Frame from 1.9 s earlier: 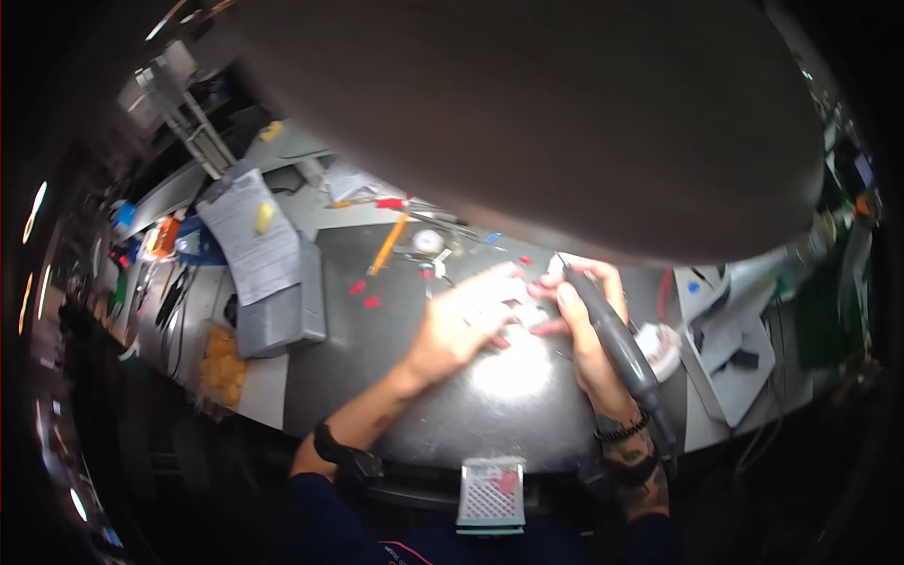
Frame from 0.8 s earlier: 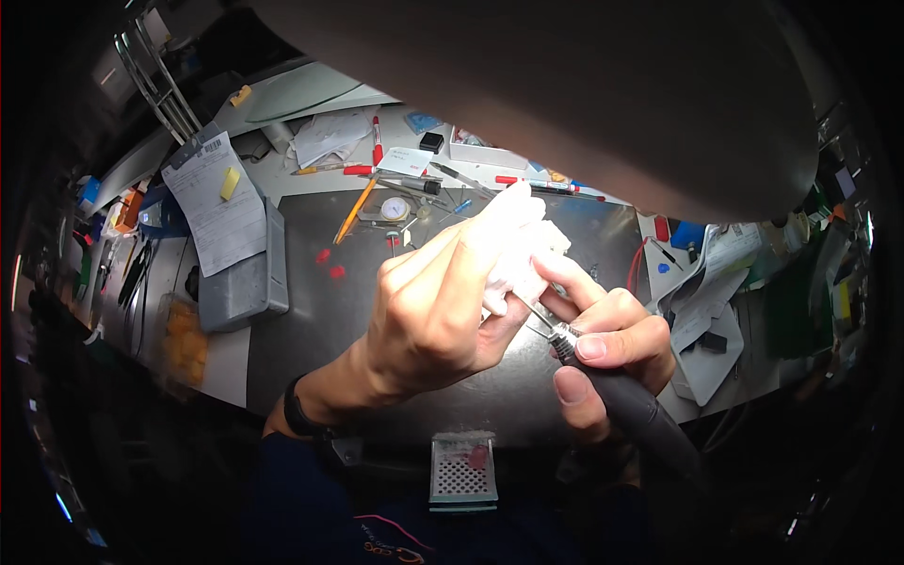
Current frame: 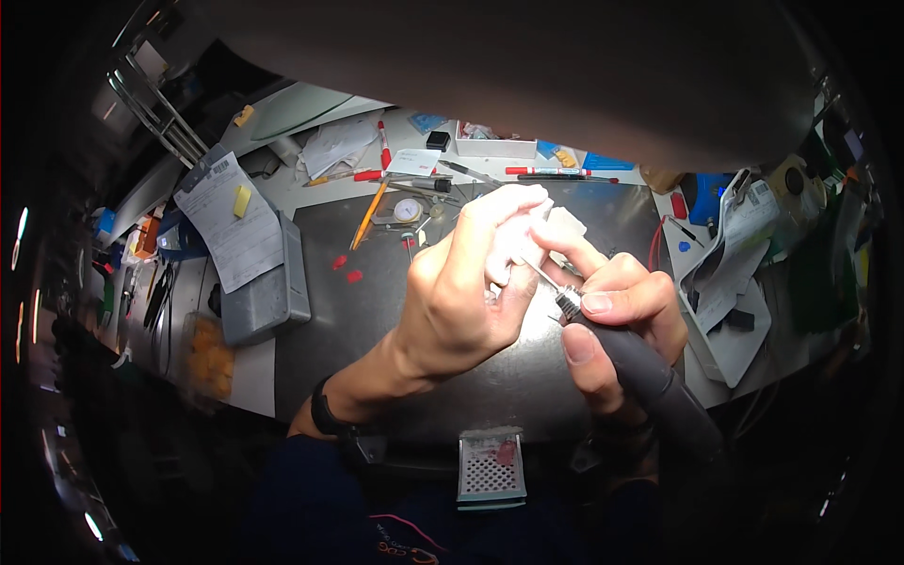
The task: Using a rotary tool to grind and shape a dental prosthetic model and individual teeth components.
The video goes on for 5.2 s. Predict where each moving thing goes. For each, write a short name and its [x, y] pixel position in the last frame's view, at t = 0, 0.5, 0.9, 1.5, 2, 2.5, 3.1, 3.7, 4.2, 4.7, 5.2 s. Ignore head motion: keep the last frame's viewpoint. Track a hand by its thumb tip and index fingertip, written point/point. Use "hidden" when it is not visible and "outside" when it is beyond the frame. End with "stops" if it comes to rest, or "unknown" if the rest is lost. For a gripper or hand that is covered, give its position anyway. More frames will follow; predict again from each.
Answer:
dark gray rotary handpiece: [638, 367] [638, 374] [657, 365] [637, 395] [640, 397] [647, 392] [638, 311] [595, 291] [610, 284] [621, 279] [604, 279]
white and pink dental arch model: [514, 249] [512, 259] [505, 253] [501, 261] [498, 268] [503, 269] [496, 238] hidden hidden [568, 238] [547, 232]
left hand: [528, 250]/[525, 187] [533, 261]/[541, 198] [520, 261]/[532, 179] [509, 249]/[518, 183] [517, 267]/[519, 194] [533, 268]/[531, 194] [523, 258]/[517, 183] [644, 276]/[634, 238] [673, 277]/[668, 240] [619, 262]/[617, 227] [557, 227]/[553, 194]
right hand: [566, 336]/[593, 302] [569, 347]/[606, 311] [614, 348]/[632, 302] [563, 379]/[598, 345] [568, 385]/[606, 350] [571, 369]/[610, 333] [576, 246]/[596, 226] [619, 225]/[614, 210] [637, 233]/[628, 219] [581, 223]/[571, 217] [567, 230]/[557, 217]

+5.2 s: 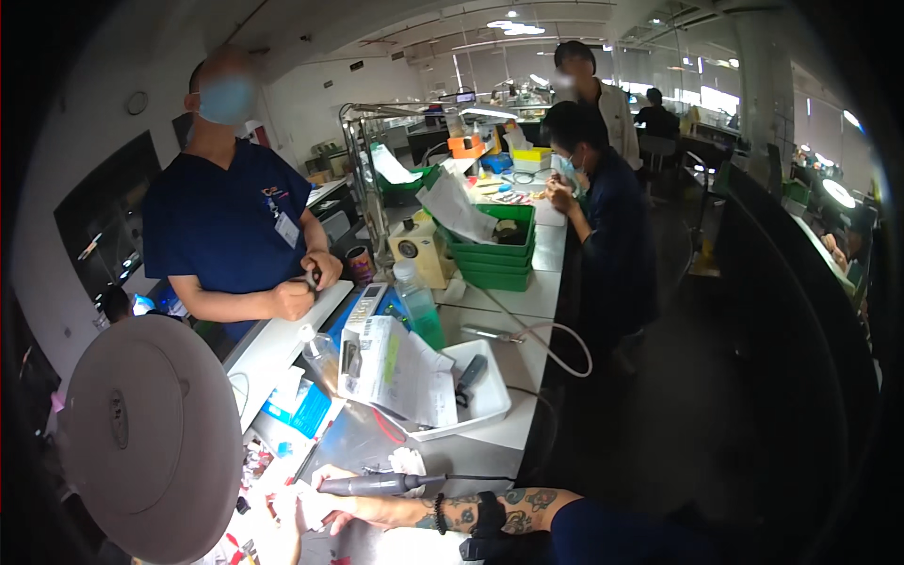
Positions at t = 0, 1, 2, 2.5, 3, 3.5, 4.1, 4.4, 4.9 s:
dark gray rotary handpiece: [371, 484] [372, 494] [376, 477] [369, 483] [377, 483] [377, 503] [367, 498] [375, 496] [356, 515]
white and pink dental arch model: [311, 508] [316, 524] [319, 498] [295, 499] [300, 502] [300, 546] [316, 549] [324, 537] [318, 548]
left hand: [309, 503]/[292, 489] [310, 523]/[289, 507] [309, 500]/[288, 483] [299, 507]/[279, 487] [310, 510]/[291, 493] [308, 547]/[288, 539] [325, 546]/[302, 541] [331, 536]/[311, 531] [329, 551]/[298, 538]
right hand: [321, 493]/[315, 490] [317, 494]/[317, 490] [311, 488]/[311, 480] [311, 492]/[309, 476] [321, 498]/[318, 474] [317, 531]/[305, 501] [330, 536]/[315, 509] [337, 528]/[324, 499] [335, 538]/[316, 499]

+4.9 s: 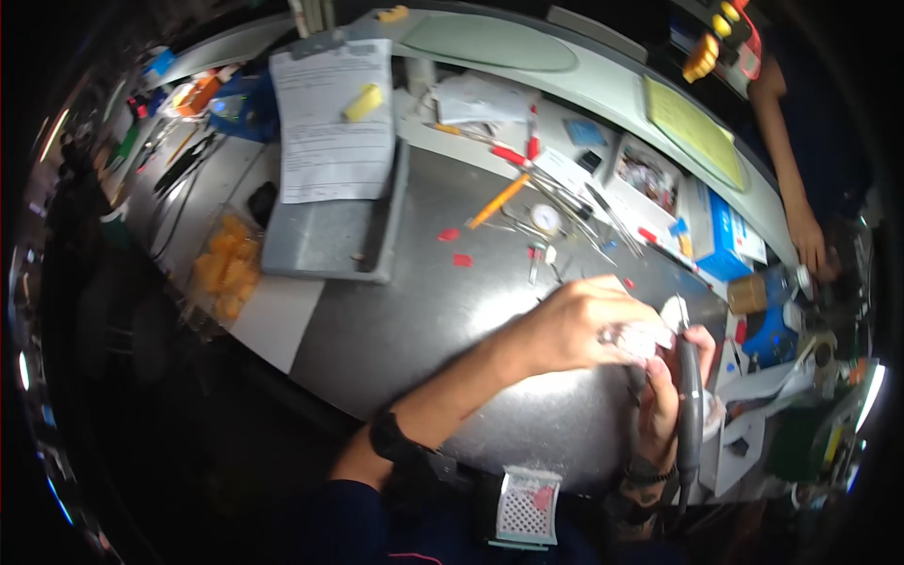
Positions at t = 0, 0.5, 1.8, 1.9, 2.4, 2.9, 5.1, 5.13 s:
dark gray rotary handpiece: [689, 403] [699, 415] [707, 428] [704, 424] [696, 402] [715, 418] [717, 455] [716, 455]
white and pink dental arch model: [636, 340] [641, 354] [662, 365] [662, 365] [662, 365] [671, 354] [666, 418] [667, 417]
round gray swing-arm lamp: hidden hidden [863, 224] [854, 231] [777, 235] [774, 263] stops
left hand: [634, 360]/[653, 318] [640, 371]/[668, 330] unknown
right hand: [651, 365]/[690, 331] [657, 373]/[701, 338] [674, 388]/[717, 360] [670, 378]/[715, 351] [667, 352]/[702, 325] [677, 382]/[726, 347] [661, 445]/[724, 411] [659, 443]/[724, 410]

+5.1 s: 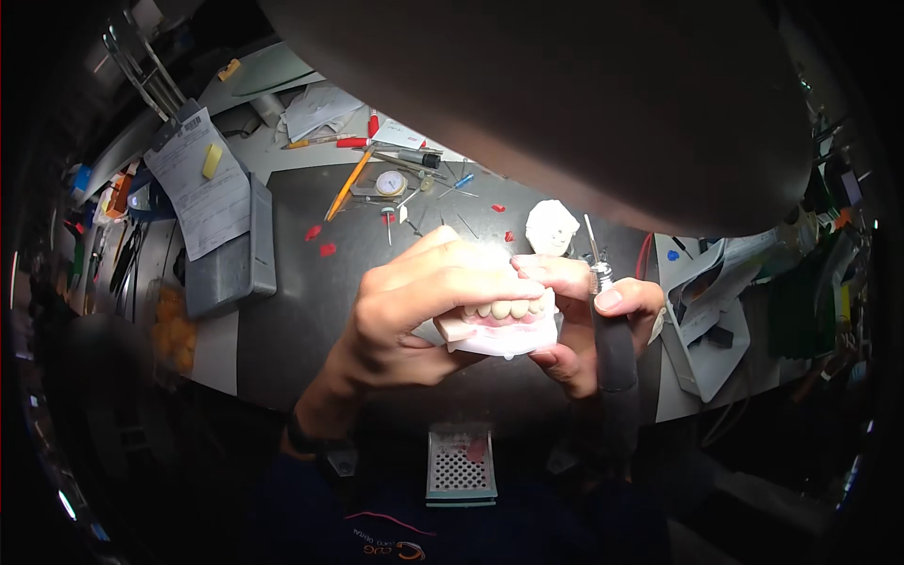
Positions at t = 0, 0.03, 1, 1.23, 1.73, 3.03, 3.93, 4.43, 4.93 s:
dark gray rotary handpiece: [614, 353] [615, 353] [630, 353] [613, 370] [609, 381] stops
ivory dental bridge: [504, 308] [505, 306] [500, 269] [517, 249] [515, 263] [517, 271] [515, 279] stops
left hand: [503, 339]/[526, 285] [503, 339]/[526, 285] [494, 283]/[493, 268] [509, 268]/[519, 247] [499, 287]/[515, 261] [493, 284]/[517, 275] stops
right hand: [521, 358]/[599, 294] [520, 356]/[600, 294] [573, 309]/[604, 272] [553, 327]/[586, 294] [550, 336]/[575, 307] [551, 336]/[577, 308] [555, 336]/[581, 308] [552, 338]/[574, 311] [547, 343]/[570, 315]

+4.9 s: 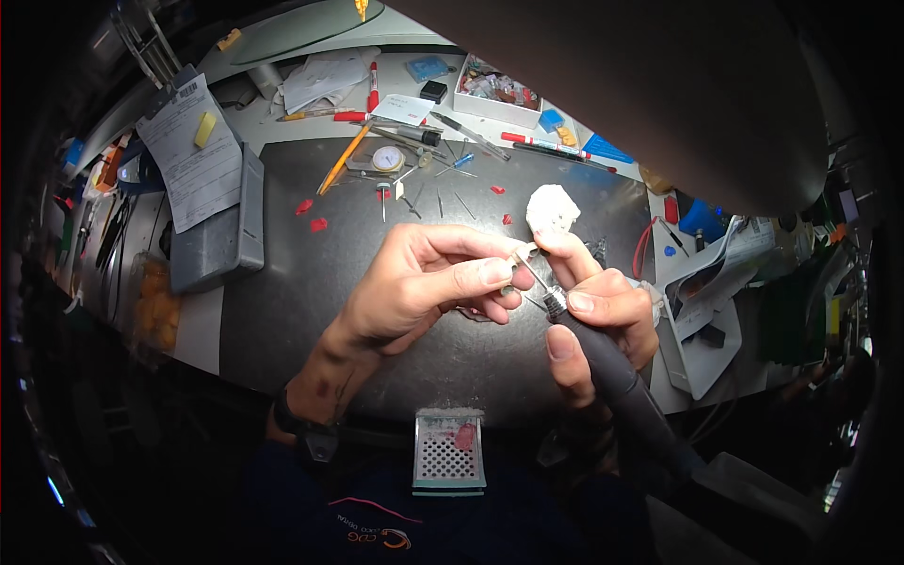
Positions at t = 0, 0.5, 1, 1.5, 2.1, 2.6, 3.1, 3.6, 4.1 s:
dark gray rotary handpiece: [614, 377] [614, 374] [613, 378] [616, 381] [610, 383] [616, 380] [620, 341] [611, 332] [623, 329]
ivory dental bridge: [518, 260] [518, 257] [518, 265] [518, 266] [517, 270] [519, 274] [520, 248] [499, 272] [521, 278]
left hand: [492, 266]/[518, 259] [497, 269]/[518, 259] [497, 269]/[519, 260] [494, 269]/[520, 261] [488, 267]/[521, 256] [489, 268]/[523, 255] [504, 276]/[510, 225] [504, 286]/[488, 255] [510, 300]/[515, 259]
right hand: [549, 329]/[575, 301] [553, 327]/[582, 300] [546, 332]/[577, 304] [554, 332]/[582, 303] [548, 334]/[577, 306] [554, 334]/[585, 305] [564, 290]/[600, 258] [533, 293]/[569, 254] [551, 285]/[592, 251]

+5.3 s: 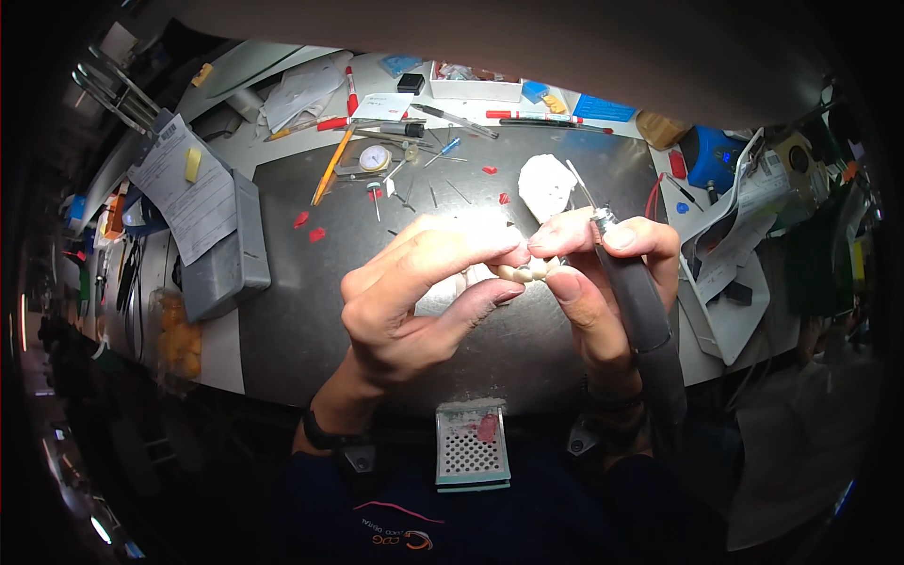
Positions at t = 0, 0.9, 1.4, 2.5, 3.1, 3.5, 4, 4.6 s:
dark gray rotary handpiece: [640, 308] [637, 363] [625, 368] [623, 365] [616, 369] [621, 370] [619, 370] [637, 363]
ivory dental bridge: [527, 270] [510, 240] stops
left hand: [511, 288]/[504, 237] [490, 271]/[498, 227] [490, 275]/[494, 232] [482, 266]/[492, 229] [477, 265]/[490, 230] [487, 265]/[493, 224] [493, 275]/[499, 228] [494, 279]/[502, 231]
right hand: [549, 282]/[610, 236] [576, 345]/[621, 294] [553, 332]/[604, 298] [544, 328]/[589, 301] [543, 335]/[590, 305] [546, 332]/[590, 304] [539, 331]/[590, 300] [553, 343]/[607, 302]

